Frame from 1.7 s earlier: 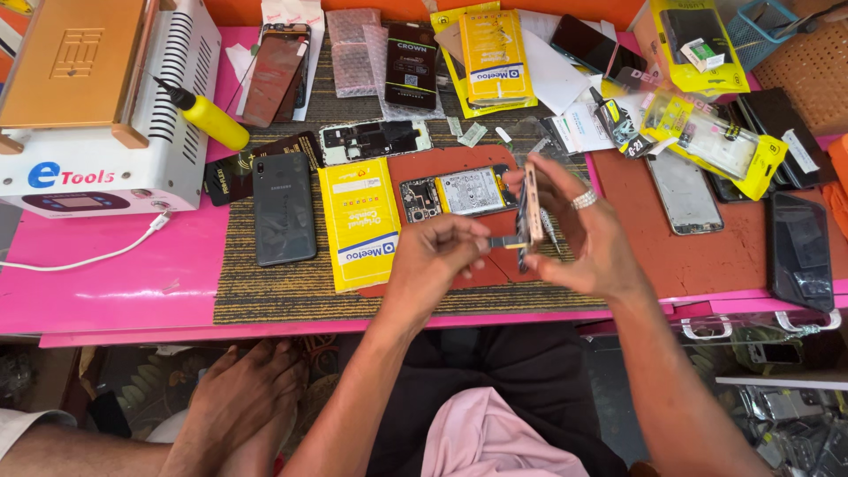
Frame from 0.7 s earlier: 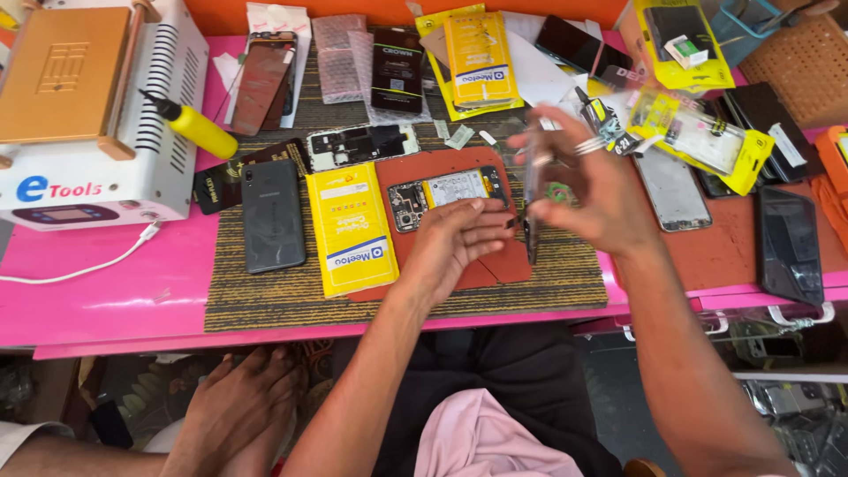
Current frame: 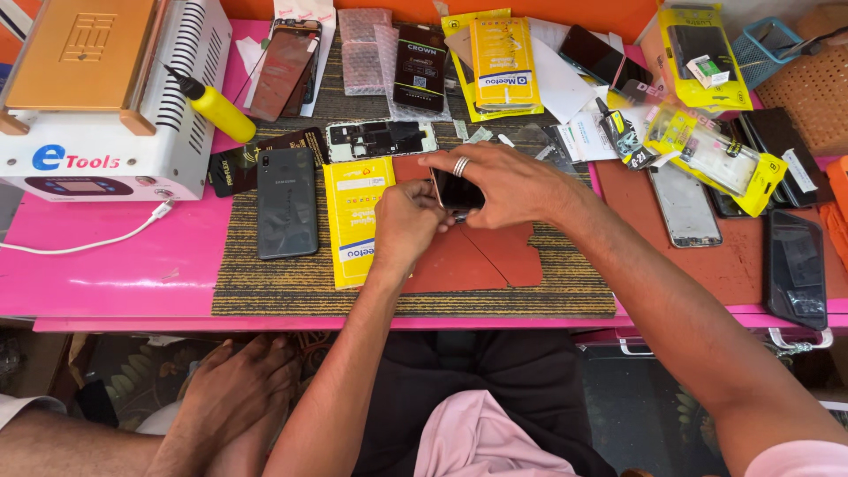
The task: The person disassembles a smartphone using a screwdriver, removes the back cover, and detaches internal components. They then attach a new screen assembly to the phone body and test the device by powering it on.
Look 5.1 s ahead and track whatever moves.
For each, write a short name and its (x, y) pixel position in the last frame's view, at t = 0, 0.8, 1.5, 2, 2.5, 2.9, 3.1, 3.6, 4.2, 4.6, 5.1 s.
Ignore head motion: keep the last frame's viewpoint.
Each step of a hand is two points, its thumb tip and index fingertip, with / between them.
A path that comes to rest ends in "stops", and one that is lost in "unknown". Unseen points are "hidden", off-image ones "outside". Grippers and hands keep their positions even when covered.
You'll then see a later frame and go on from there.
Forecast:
phone screen assembly with frame: (460, 189) (530, 206) (536, 241) (519, 212) (468, 182) (465, 173) (471, 162) (470, 156) (465, 159) stops
left hand: (441, 211)/(446, 197) (525, 239)/(524, 197) (518, 262)/(508, 233) (497, 260)/(499, 238) (461, 238)/(448, 209) (445, 223)/(445, 210) (438, 198)/(440, 197) (439, 211)/(440, 209) (445, 209)/(434, 200) (435, 219)/(437, 211) (461, 251)/(443, 209)
right hand: (470, 219)/(423, 156) (565, 168)/(512, 126) (576, 213)/(526, 149) (519, 229)/(523, 130) (473, 212)/(430, 139) (468, 199)/(431, 123) (469, 185)/(443, 101) (467, 184)/(448, 88) (464, 187)/(444, 93) (462, 185)/(442, 91) (457, 186)/(434, 95)

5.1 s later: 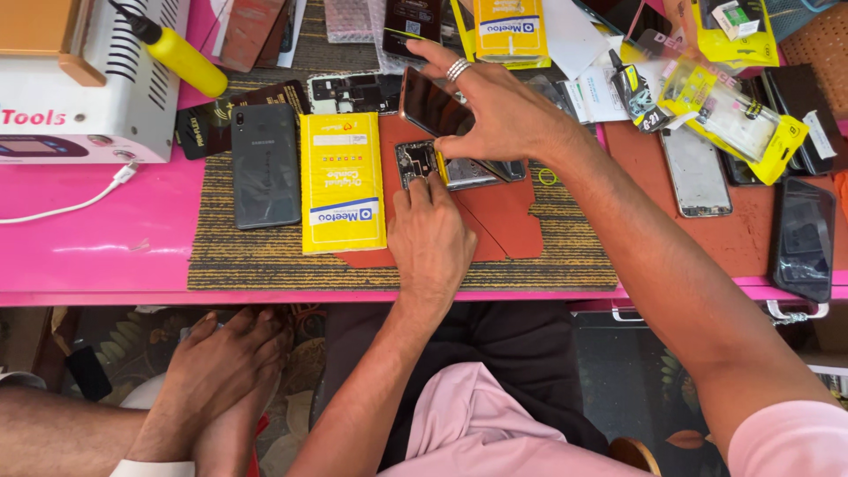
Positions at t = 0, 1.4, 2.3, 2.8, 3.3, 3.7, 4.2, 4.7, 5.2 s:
phone screen assembly with frame: (450, 115) (430, 138) (432, 142) (436, 144) (439, 142) (438, 143) (445, 141) stops
left hand: (451, 222)/(431, 176) (457, 227)/(439, 178) (446, 214)/(439, 199) (444, 227)/(435, 176) (441, 230)/(438, 176) (437, 223)/(435, 176) (433, 224)/(438, 180) (408, 210)/(436, 176) (399, 198)/(438, 173)
right hand: (446, 149)/(419, 40) (433, 173)/(387, 76) (439, 174)/(389, 79) (448, 177)/(397, 83) (451, 175)/(404, 80) (449, 178)/(401, 82) (455, 169)/(409, 76) stops

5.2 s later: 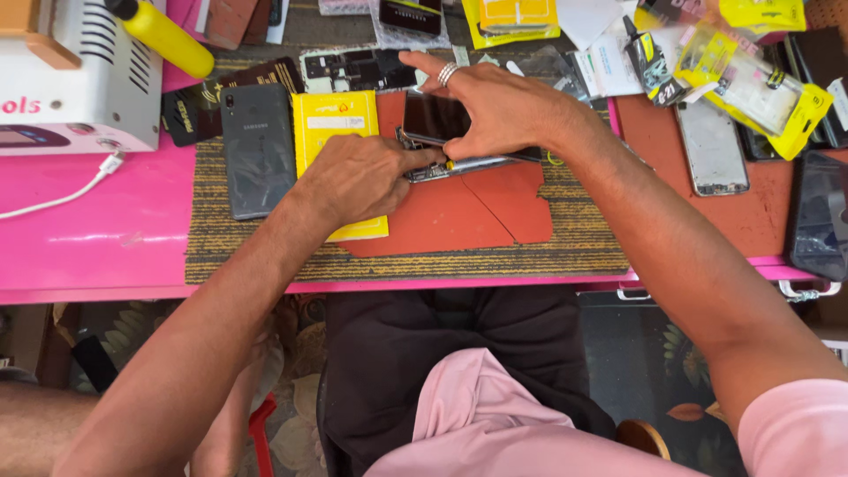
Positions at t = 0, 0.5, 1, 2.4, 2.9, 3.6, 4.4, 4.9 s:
left hand: (398, 180)/(439, 153) (392, 191)/(427, 153) (426, 200)/(427, 150) (450, 203)/(436, 157) (455, 205)/(439, 157) (450, 211)/(441, 160) (437, 210)/(447, 161) (449, 229)/(434, 159)

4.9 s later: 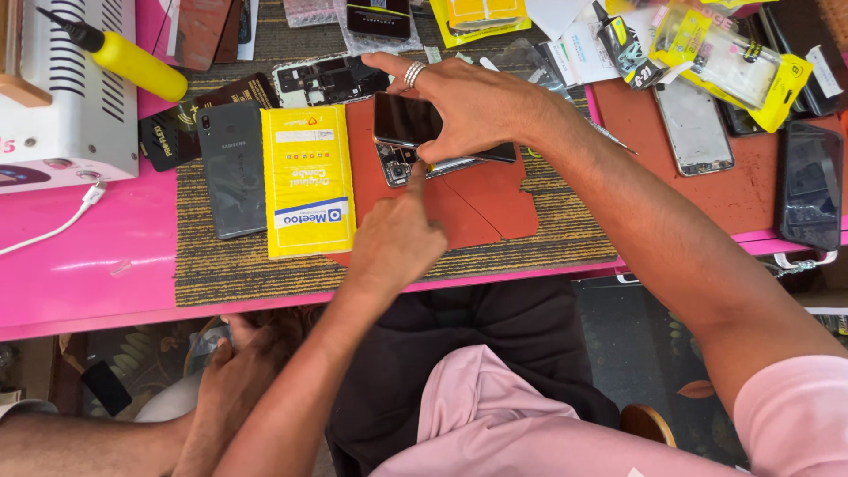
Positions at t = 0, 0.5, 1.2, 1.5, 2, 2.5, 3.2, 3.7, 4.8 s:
phone screen assembly with frame: (420, 125) (421, 121) (424, 121) (423, 123) (425, 124) (422, 122) (426, 118) (421, 114) (429, 102)
left hand: (427, 229)/(407, 161) (429, 221)/(406, 152) (411, 200)/(416, 163) (416, 196)/(419, 165) (415, 176)/(403, 128) (420, 176)/(396, 108) (380, 160)/(390, 122) (382, 157)/(381, 123) (397, 124)/(371, 73)
right hand: (433, 157)/(371, 48) (433, 156)/(373, 45) (433, 152)/(376, 46) (434, 153)/(376, 45) (434, 153)/(376, 43) (433, 158)/(373, 46) (437, 147)/(371, 37) (431, 146)/(365, 30) (484, 118)/(502, 71)

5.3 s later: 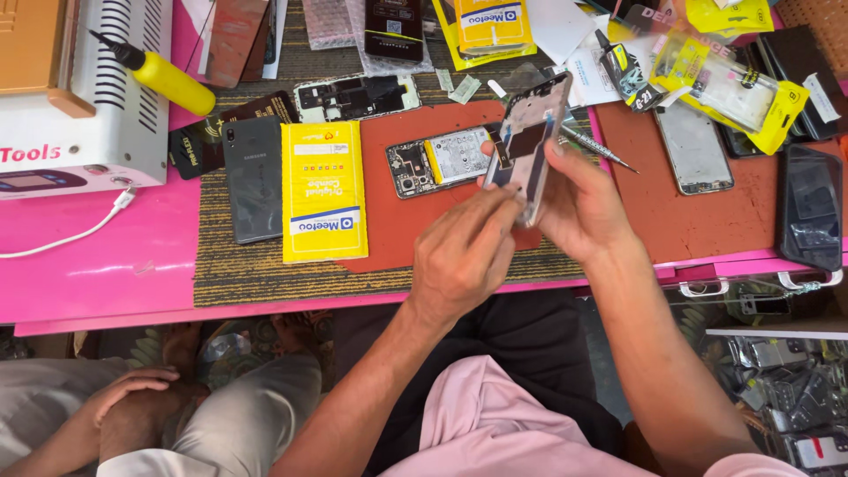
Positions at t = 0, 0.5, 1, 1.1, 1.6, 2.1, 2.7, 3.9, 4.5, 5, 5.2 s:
phone screen assembly with frame: (529, 146) (501, 179) (476, 213) (475, 210) (551, 247) (509, 167) (422, 137) (415, 127) (418, 131) (425, 133) (427, 135)
left hand: (503, 226)/(515, 198) (489, 253)/(451, 183) (452, 244)/(451, 224) (449, 245)/(448, 228) (506, 285)/(524, 261) (457, 187)/(467, 180) (408, 155)/(405, 152) (442, 201)/(423, 170) (453, 205)/(423, 169) (451, 209)/(437, 197) (456, 218)/(437, 196)
right hand: (554, 143)/(514, 126) (492, 242)/(528, 136) (494, 242)/(543, 151) (536, 216)/(590, 153) (606, 221)/(556, 174) (504, 200)/(506, 69) (449, 169)/(377, 101) (426, 158)/(373, 62) (428, 164)/(375, 70) (439, 164)/(384, 75) (441, 164)/(386, 74)

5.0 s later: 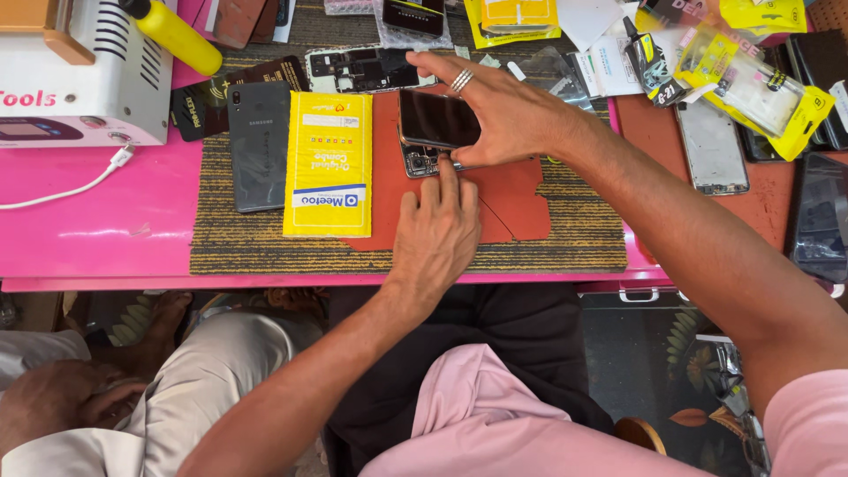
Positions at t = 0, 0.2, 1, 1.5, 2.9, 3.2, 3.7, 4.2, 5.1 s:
phone screen assembly with frame: (448, 122) (450, 124) (449, 121) (451, 118) (440, 128) (449, 136) (465, 117) (455, 106) (462, 107)
left hand: (467, 203)/(454, 190) (471, 212)/(454, 188) (465, 216)/(447, 176) (456, 226)/(448, 201) (392, 149)/(356, 78) (434, 175)/(420, 80) (441, 178)/(415, 68) (438, 170)/(418, 72) (440, 171)/(418, 75)
right hand: (459, 156)/(412, 58) (461, 156)/(415, 57) (452, 157)/(412, 51) (458, 157)/(415, 49) (452, 171)/(403, 56) (457, 175)/(401, 54) (545, 6)/outside (483, 128)/(480, 123) (468, 134)/(459, 127)

